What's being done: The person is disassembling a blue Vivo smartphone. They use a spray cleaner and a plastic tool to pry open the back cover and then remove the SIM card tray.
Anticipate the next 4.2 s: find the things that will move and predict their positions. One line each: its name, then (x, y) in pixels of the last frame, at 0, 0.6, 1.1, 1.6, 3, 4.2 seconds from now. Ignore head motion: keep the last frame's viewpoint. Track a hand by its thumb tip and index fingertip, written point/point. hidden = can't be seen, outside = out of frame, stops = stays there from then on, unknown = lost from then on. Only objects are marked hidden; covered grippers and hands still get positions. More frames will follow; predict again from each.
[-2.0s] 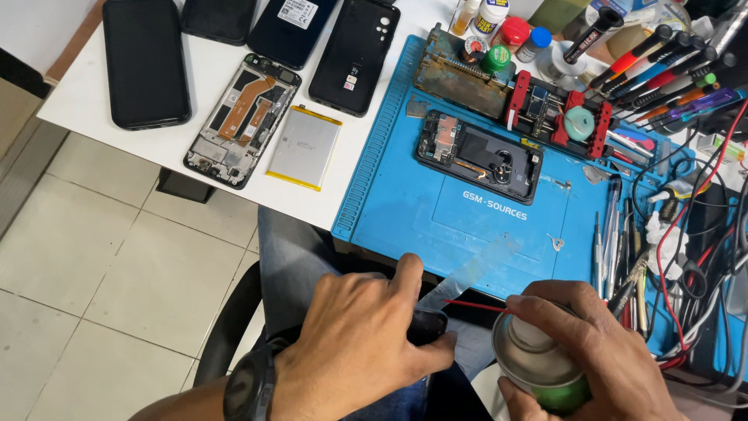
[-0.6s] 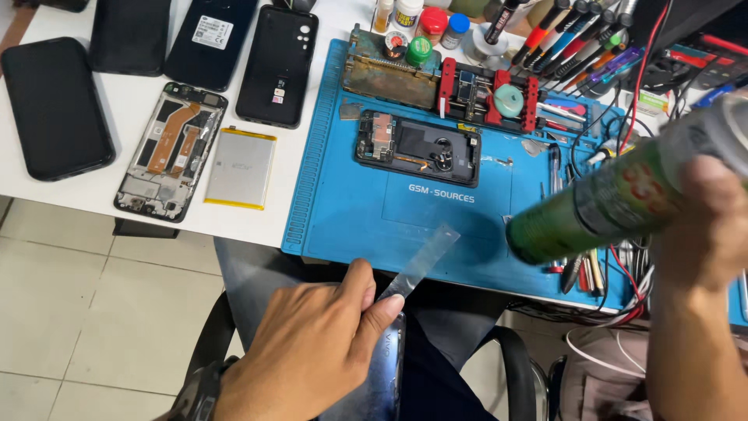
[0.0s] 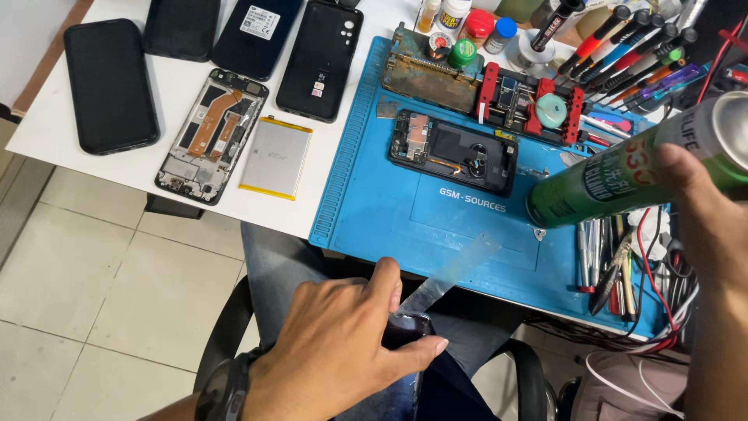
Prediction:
blue Vivo smartphone: (395, 377) (397, 398) (390, 409) (389, 406) (381, 379) (389, 368)
green spray cleaner can: (631, 171) (562, 194) stops
thin clear plastic pry strip: (450, 275) (450, 299) (432, 317) (426, 320) (440, 342) (436, 331)
left hand: (441, 349)/(388, 314) (445, 349)/(398, 306) (450, 362)/(397, 315) (442, 394)/(396, 320) (442, 332)/(399, 311) (429, 324)/(407, 302)
right hand: (663, 155)/(694, 127) (461, 313)/(443, 259) (449, 322)/(426, 331) (438, 327)/(440, 352) (434, 352)/(436, 377) (432, 335)/(435, 373)

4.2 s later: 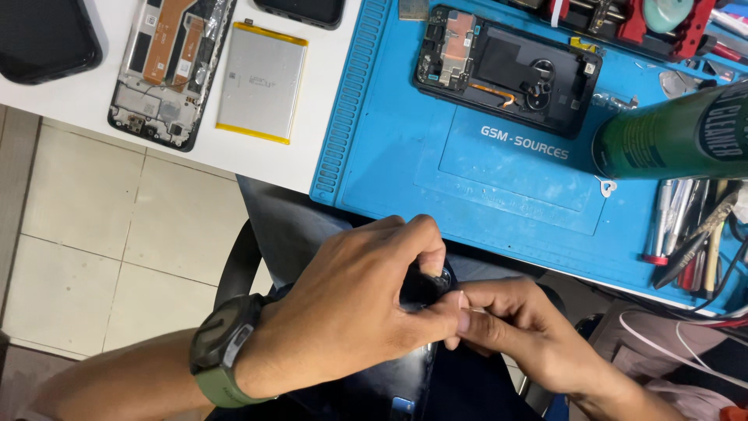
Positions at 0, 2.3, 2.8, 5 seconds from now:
blue Vivo smartphone: (400, 360) (356, 343) (356, 344) (377, 363)
green spray cleaner can: (684, 136) (663, 362) (486, 416) (658, 177)
thin clear plastic pry strip: (460, 311) (440, 324) (437, 324) (462, 354)
left hand: (452, 308)/(426, 280) (402, 284)/(366, 257) (399, 286)/(369, 255) (417, 356)/(396, 280)
right hand: (456, 318)/(454, 357) (706, 232)/(677, 214) outside/(485, 361) (622, 366)/(684, 256)

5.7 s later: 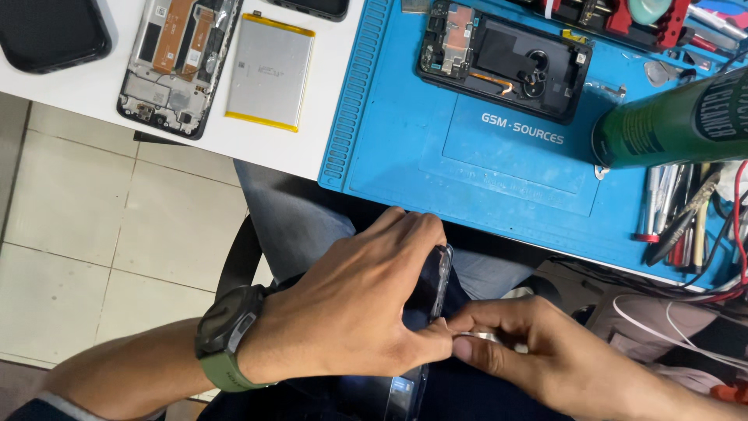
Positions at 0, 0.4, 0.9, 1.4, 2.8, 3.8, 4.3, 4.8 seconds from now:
blue Vivo smartphone: (423, 322) (441, 319) (430, 318) (400, 297) (385, 271) (423, 334) (422, 317) (424, 315)
thin clear plastic pry strip: (479, 337) (473, 343) (466, 350) (460, 357) (412, 254) (477, 307) (502, 316) (510, 326)
left hand: (456, 337)/(434, 274) (448, 356)/(441, 290) (440, 341)/(431, 282) (397, 270)/(359, 239) (362, 293)/(376, 272) (405, 357)/(412, 306) (397, 319)/(373, 271) (402, 309)/(383, 260)
right hand: (456, 353)/(428, 361) (469, 379)/(478, 404) (444, 410)/outside (476, 372)/(458, 364) (420, 264)/(411, 270) (465, 343)/(456, 324) (481, 349)/(475, 333) (483, 352)/(482, 345)

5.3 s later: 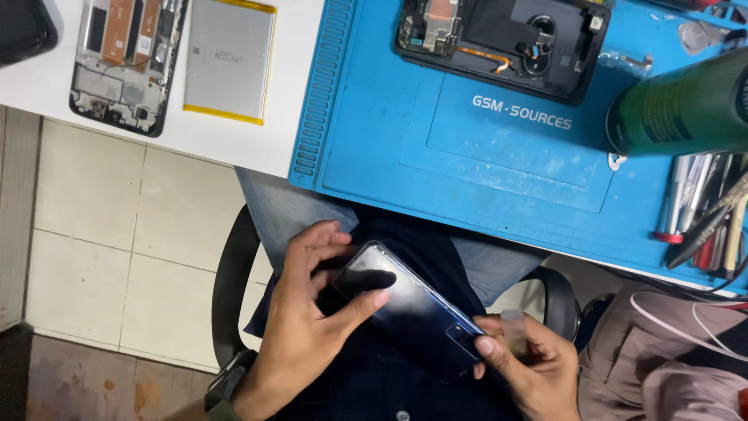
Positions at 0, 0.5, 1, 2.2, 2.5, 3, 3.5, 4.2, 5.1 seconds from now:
blue Vivo smartphone: (411, 311) (428, 186) (579, 217) (576, 225) (579, 230) (585, 152) (573, 42) (458, 104) (390, 128)
thin clear plastic pry strip: (512, 325) (601, 218) hidden (522, 390) (530, 393) hidden hidden hidden hidden
left hand: (385, 302)/(339, 232) (308, 192)/(526, 79) (506, 301)/(650, 148) (541, 324)/(634, 157) (548, 321)/(635, 166) (541, 257)/(632, 94) (554, 116)/(617, 81) (491, 170)/(459, 22) (386, 140)/(284, 102)
right hand: (480, 349)/(477, 332) (562, 231)/(533, 212) (532, 367)/(527, 338) (525, 355)/(538, 307) (536, 358)/(540, 306) unknown

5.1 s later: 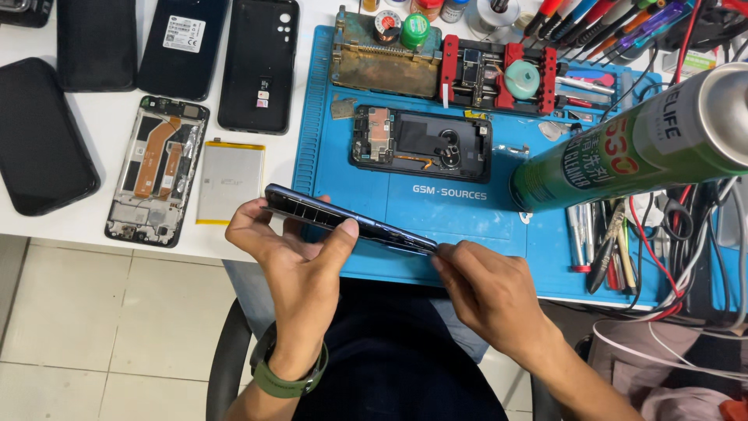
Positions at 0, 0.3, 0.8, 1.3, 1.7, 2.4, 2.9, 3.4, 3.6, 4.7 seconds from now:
blue Vivo smartphone: (351, 222) (351, 225) (349, 218) (370, 215) (370, 212) (407, 219) (399, 222) (403, 367) (395, 373) (360, 332)
thin clear plastic pry strip: hidden hidden hidden (437, 225) (450, 222) (483, 216) (466, 272) (452, 317) (442, 315) (437, 256)
left hand: (349, 231)/(276, 215) (349, 234)/(266, 220) (344, 224)/(331, 215) (388, 262)/(369, 209) (389, 261)/(363, 214) (432, 248)/(374, 244) (418, 245)/(372, 240) (401, 382)/(363, 385) (396, 391)/(373, 387) (358, 321)/(329, 336)
right hand: (441, 270)/(443, 265) (439, 267)/(450, 276) (436, 254)/(440, 255) (444, 239)/(445, 240) (427, 265)/(452, 272) (499, 239)/(503, 235) (491, 240)/(483, 235) (472, 332)/(495, 350) (457, 329)/(490, 345) (648, 163)/(733, 88)

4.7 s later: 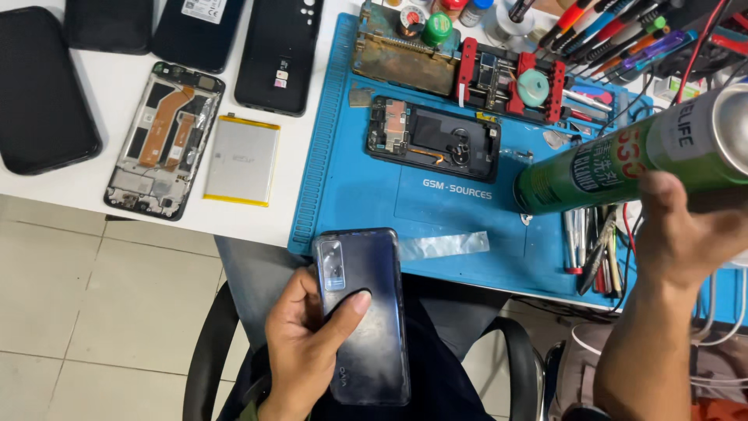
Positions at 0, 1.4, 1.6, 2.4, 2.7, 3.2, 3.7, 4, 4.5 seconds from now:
blue Vivo smartphone: (363, 316) (369, 318) (372, 318) (380, 320) (381, 324) (382, 359) (386, 362) (386, 365) (394, 369)
green spray cleaner can: (631, 159) (563, 322) (665, 214) (610, 162) stops
thin clear plastic pry strip: (444, 246) (447, 249) (455, 250) (462, 256) (450, 267) (441, 323) (438, 347) (429, 378) (423, 416)
left hand: (362, 305)/(333, 318) (371, 302)/(346, 312) (373, 303)/(349, 310) (382, 304)/(367, 307) (383, 310)/(375, 298) (385, 368)/(378, 343) (390, 380)/(382, 357) (390, 382)/(390, 352) (393, 404)/(358, 405)
right hand: (648, 168)/(729, 105) (537, 337)/(611, 233) (734, 225)/outside (558, 279)/(690, 245) (437, 355)/(421, 272) (459, 329)/(455, 344) (454, 349)/(447, 358) (440, 379)/(436, 394) (431, 419)/outside

